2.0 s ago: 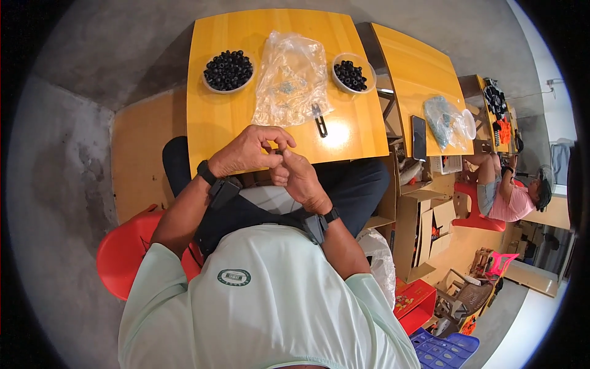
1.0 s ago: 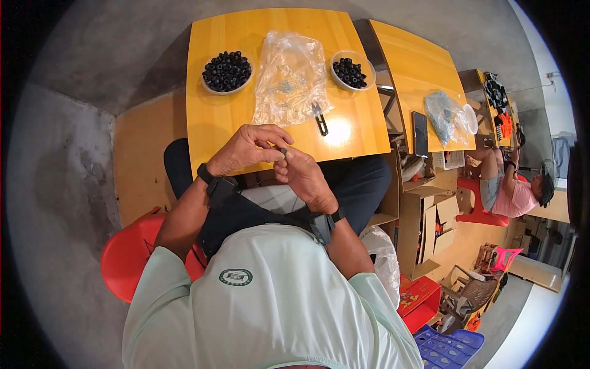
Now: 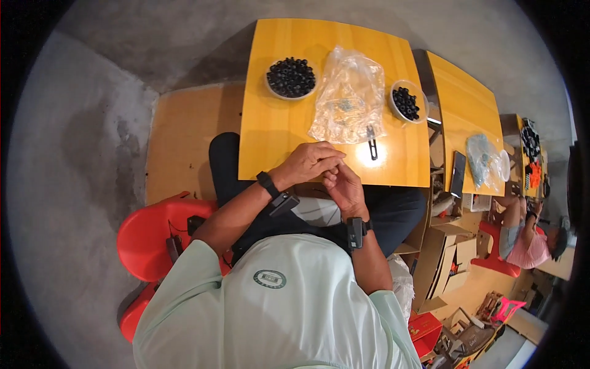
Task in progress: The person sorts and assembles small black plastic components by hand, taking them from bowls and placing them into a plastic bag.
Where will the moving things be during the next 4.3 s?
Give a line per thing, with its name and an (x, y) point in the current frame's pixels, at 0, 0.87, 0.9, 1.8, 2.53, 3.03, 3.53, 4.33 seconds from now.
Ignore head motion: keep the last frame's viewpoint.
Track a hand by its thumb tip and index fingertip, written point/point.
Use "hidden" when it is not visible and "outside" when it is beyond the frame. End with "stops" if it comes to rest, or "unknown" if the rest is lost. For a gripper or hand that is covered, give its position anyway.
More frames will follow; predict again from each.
small black plastic barrel: hidden (334, 163) (334, 163) (331, 164) (331, 158) (340, 153) stops
left hand: (336, 162)/(341, 157) (328, 164)/(334, 158) (328, 164)/(333, 157) (327, 166)/(331, 158) (325, 154)/(327, 148) (290, 87)/(290, 82) stops
right hand: (342, 162)/(336, 161) (339, 163)/(328, 160) (338, 163)/(327, 160) (335, 166)/(323, 158) (337, 159)/(325, 155) (345, 155)/(334, 151) stops

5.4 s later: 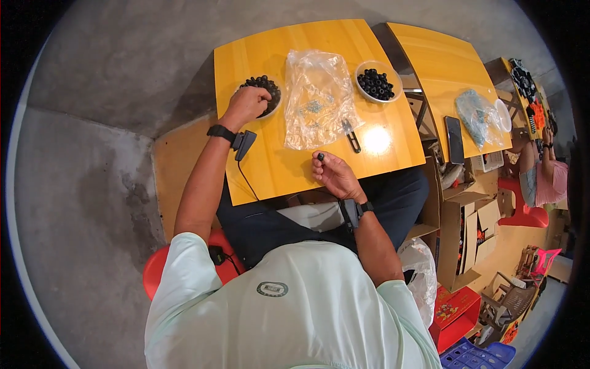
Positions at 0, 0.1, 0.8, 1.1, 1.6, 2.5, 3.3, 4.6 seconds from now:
left hand: (265, 102)/(269, 95) (264, 103)/(268, 98) (268, 100)/(269, 97) (255, 94)/(256, 90) (259, 101)/(261, 96) (242, 97)/(241, 91) (278, 107)/(278, 106) (251, 86)/(251, 81)

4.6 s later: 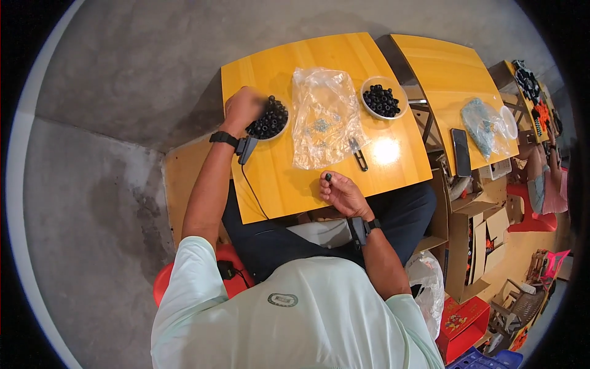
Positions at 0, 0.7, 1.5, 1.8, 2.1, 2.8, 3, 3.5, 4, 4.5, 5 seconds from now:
left hand: (258, 105)/(257, 99) (315, 180)/(316, 175) (314, 179)/(316, 173) (316, 179)/(319, 174) (320, 180)/(323, 174) stops
right hand: (333, 177)/(323, 176) (331, 177)/(320, 176) (331, 178)/(319, 175) (330, 179)/(318, 174) (330, 178)/(317, 173) (328, 180)/(316, 174) (329, 180)/(316, 175) (326, 181)/(314, 175) (327, 178)/(314, 174) (321, 179)/(312, 182) (322, 176)/(310, 178)

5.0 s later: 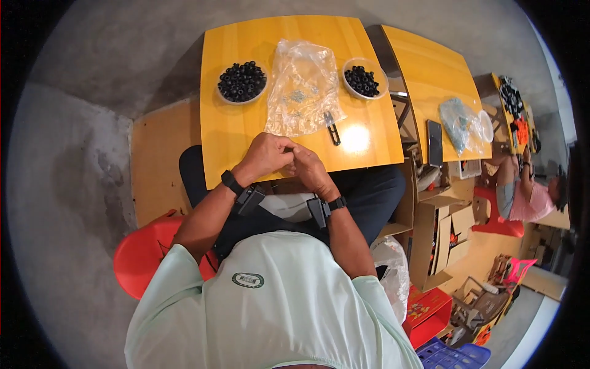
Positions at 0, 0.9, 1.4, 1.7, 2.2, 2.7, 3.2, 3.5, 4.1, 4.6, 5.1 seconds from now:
small black plastic barrel: (289, 149) (303, 166) (308, 179) (312, 182) (296, 166) (294, 165) (291, 164) (288, 164) hidden hidden hidden
small black plastic plunger: (287, 149) (299, 166) (303, 178) (307, 181) hidden hidden hidden hidden hidden hidden hidden
left hand: (292, 154)/(294, 148) (296, 172)/(299, 161) (298, 188)/(301, 178) (300, 189)/(305, 180) (309, 170)/(311, 157) (295, 160)/(301, 157) (284, 174)/(288, 162) (287, 173)/(291, 161) (287, 185)/(295, 173) (291, 194)/(300, 182) (317, 195)/(320, 179)
right hand: (293, 148)/(280, 149) (313, 162)/(292, 160) (319, 174)/(296, 169) (322, 178)/(298, 172) (299, 169)/(286, 163) (282, 170)/(273, 160) (301, 159)/(282, 150) (297, 161)/(276, 150) (293, 173)/(278, 177) (297, 179)/(281, 178) (303, 196)/(289, 185)

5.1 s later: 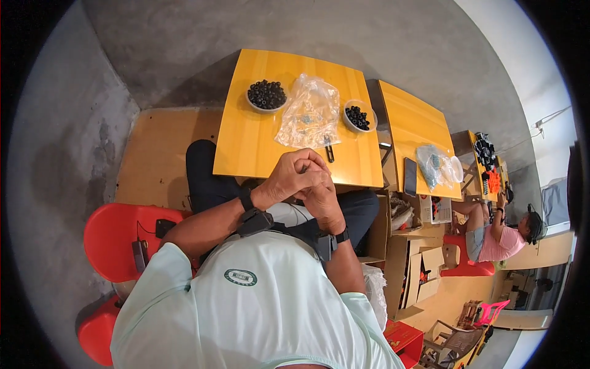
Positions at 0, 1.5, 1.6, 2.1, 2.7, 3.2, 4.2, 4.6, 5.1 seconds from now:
small black plastic barrel: hidden (323, 169) (325, 169) (358, 179) hidden hidden hidden hidden hidden
tiny metal spring: hidden hidden hidden hidden hidden hidden (326, 130) (285, 153) (279, 154)
left hand: (321, 176)/(323, 169) (287, 153)/(287, 155) (283, 154)/(281, 156) (272, 148)/(269, 154) (275, 151)/(272, 155) (274, 150)/(271, 155) (275, 154)/(271, 158) (276, 157)/(279, 150) (275, 157)/(277, 154)
right hand: (313, 171)/(298, 168) (335, 168)/(321, 165) (336, 169)/(322, 165) (369, 182)/(358, 174) (393, 223)/(392, 225) (331, 148)/(330, 147) (326, 131)/(328, 130) (287, 155)/(284, 156) (282, 156)/(279, 158)

